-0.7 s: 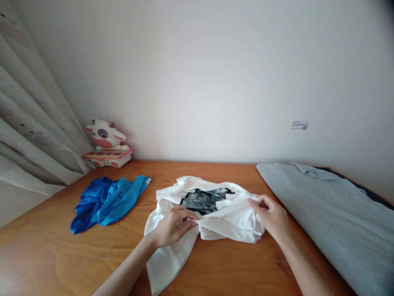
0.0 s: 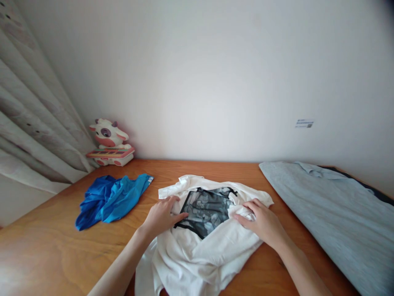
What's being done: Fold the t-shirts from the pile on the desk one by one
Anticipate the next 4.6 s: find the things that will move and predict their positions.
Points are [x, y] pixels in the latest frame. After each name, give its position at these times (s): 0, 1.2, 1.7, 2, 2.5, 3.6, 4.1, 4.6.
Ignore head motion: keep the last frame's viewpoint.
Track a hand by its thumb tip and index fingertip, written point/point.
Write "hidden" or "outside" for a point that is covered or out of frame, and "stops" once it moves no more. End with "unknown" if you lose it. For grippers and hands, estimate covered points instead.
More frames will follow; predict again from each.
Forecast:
white t-shirt with dark print: [206, 230] [211, 229] [211, 247] [210, 247] [203, 240] [197, 227] [199, 222] [212, 229]
left hand: [185, 212]/[180, 203] [192, 216]/[192, 209] [185, 205]/[181, 198] [179, 196]/[177, 202] [175, 197]/[174, 196] [192, 231]/[191, 209] [176, 211]/[180, 200] [196, 253]/[198, 228]
right hand: [237, 214]/[241, 209] [254, 200]/[264, 198] [247, 208]/[249, 202] [251, 205]/[253, 208] [241, 225]/[244, 217] [228, 216]/[231, 212] [265, 206]/[261, 204] [284, 262]/[281, 239]

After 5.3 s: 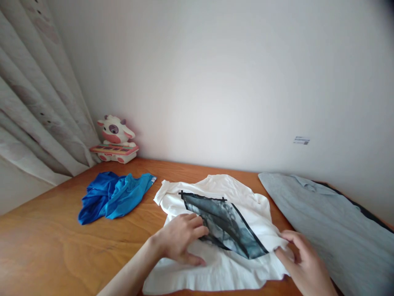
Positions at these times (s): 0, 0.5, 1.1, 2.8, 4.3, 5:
white t-shirt with dark print: [219, 232] [221, 230] [223, 215] [215, 239] [215, 243] [216, 244]
left hand: [204, 263]/[204, 238] [203, 246]/[202, 234] [197, 221]/[204, 220] [195, 223]/[193, 205] [170, 198]/[176, 195] [187, 204]/[185, 205]
right hand: [277, 245]/[280, 240] [281, 259]/[281, 248] [290, 257]/[296, 257] unknown

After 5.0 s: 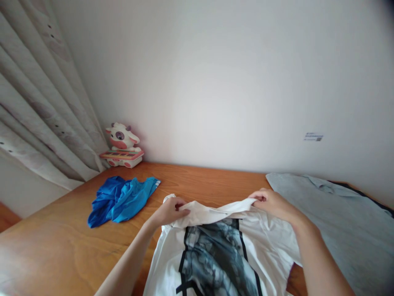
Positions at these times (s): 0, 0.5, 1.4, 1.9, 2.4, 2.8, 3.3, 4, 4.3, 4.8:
white t-shirt with dark print: [219, 251] [219, 241] [216, 231] [217, 231] [216, 227] [217, 229] [216, 232] [218, 225] [220, 228] [221, 228]
left hand: [189, 209]/[187, 209] [186, 204]/[180, 212] [198, 202]/[195, 192] [211, 195]/[205, 185] [209, 186]/[204, 181] [188, 188]/[190, 183] [168, 191]/[163, 196] [160, 191]/[158, 183] [159, 198]/[150, 201] [145, 199]/[146, 193]
right hand: [252, 204]/[247, 204] [263, 220]/[264, 227] [233, 204]/[238, 194] [224, 195]/[229, 187] [219, 189]/[227, 187] [239, 199]/[243, 193] [222, 196]/[223, 192] [194, 200]/[192, 198] [193, 201]/[192, 199] [184, 210]/[189, 198]

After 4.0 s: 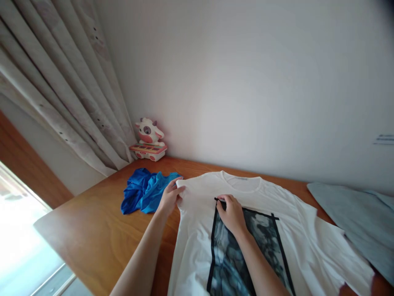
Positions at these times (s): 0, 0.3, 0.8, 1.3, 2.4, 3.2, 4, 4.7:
left hand: [187, 188]/[183, 178] [184, 193]/[175, 195] [171, 193]/[171, 187] [213, 185]/[209, 179] [173, 181]/[170, 182] [196, 225]/[201, 211] [193, 205]/[193, 204] [209, 191]/[212, 185]
right hand: [220, 201]/[218, 199] [220, 202]/[218, 199] [209, 210]/[213, 197] [215, 201]/[213, 198] [201, 218]/[200, 203] [212, 198]/[217, 188] [224, 201]/[222, 201] [214, 202]/[212, 205]

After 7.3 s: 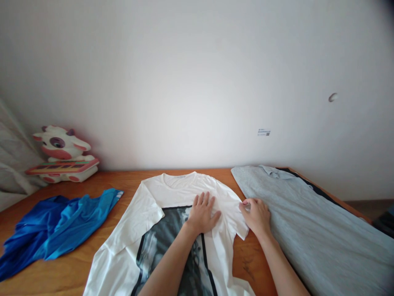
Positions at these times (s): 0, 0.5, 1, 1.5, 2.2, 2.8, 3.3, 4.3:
left hand: [219, 213]/[214, 198] [219, 197]/[218, 194] [233, 196]/[229, 189] [193, 190]/[194, 187] [200, 196]/[200, 191] [198, 199]/[197, 197] [219, 182]/[220, 178] [219, 202]/[222, 197]
right hand: [243, 204]/[243, 204] [244, 198]/[248, 194] [247, 199]/[250, 195] [244, 193]/[246, 188] [223, 239]/[219, 214] [230, 230]/[220, 218] [228, 229]/[220, 227] [219, 226]/[223, 241]

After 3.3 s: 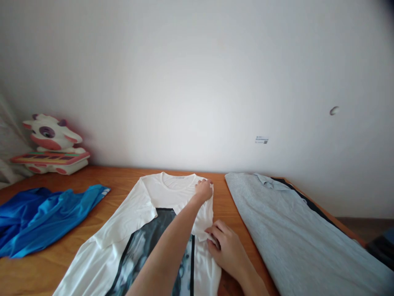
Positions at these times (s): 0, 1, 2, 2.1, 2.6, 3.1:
white t-shirt with dark print: [157, 236] [161, 243] [165, 247] [166, 248] [166, 250] [166, 244]
left hand: [211, 187]/[213, 183] [207, 209]/[212, 203] [152, 212]/[155, 199] [154, 213]/[156, 199] [152, 207]/[157, 201] [162, 212]/[160, 198]
right hand: [213, 239]/[205, 236] [203, 235]/[205, 252] [180, 211]/[193, 199] [179, 213]/[192, 199] [182, 211]/[184, 200] [173, 211]/[181, 200]

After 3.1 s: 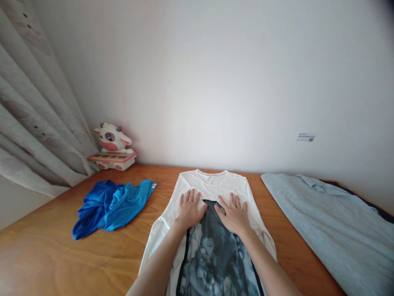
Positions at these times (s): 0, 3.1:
white t-shirt with dark print: [212, 235] [223, 254]
left hand: [205, 206]/[200, 193] [164, 224]/[161, 223]
right hand: [216, 206]/[220, 196] [272, 243]/[270, 246]

